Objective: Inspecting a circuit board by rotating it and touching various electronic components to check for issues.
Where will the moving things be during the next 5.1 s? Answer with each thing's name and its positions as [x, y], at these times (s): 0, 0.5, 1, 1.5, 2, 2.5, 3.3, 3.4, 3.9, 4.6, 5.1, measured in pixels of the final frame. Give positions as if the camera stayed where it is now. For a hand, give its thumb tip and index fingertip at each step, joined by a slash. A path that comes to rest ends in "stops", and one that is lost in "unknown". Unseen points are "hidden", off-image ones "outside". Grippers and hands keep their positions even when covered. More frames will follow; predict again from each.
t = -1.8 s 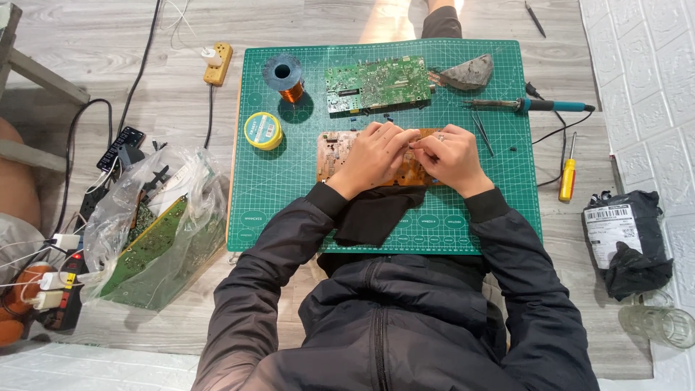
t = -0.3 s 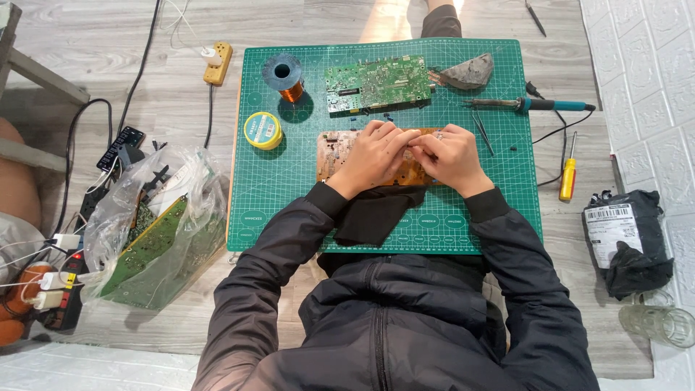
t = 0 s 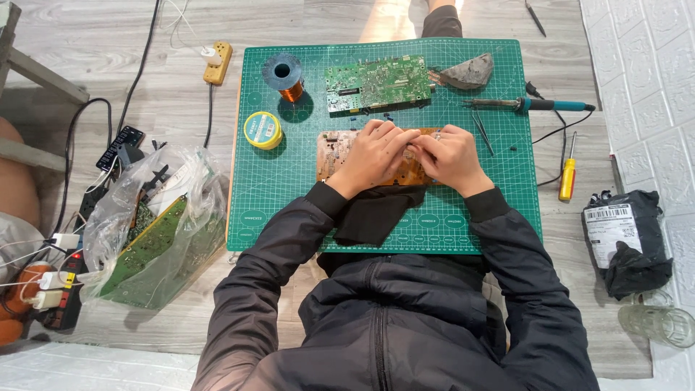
left hand: [404, 142]/[419, 129] [405, 142]/[419, 127] [406, 139]/[420, 125] [408, 136]/[419, 118] [402, 134]/[416, 118] [404, 134]/[417, 117] [403, 137]/[416, 118] [403, 137]/[416, 119] [402, 139]/[416, 120] [401, 141]/[417, 123] [402, 139]/[401, 146]

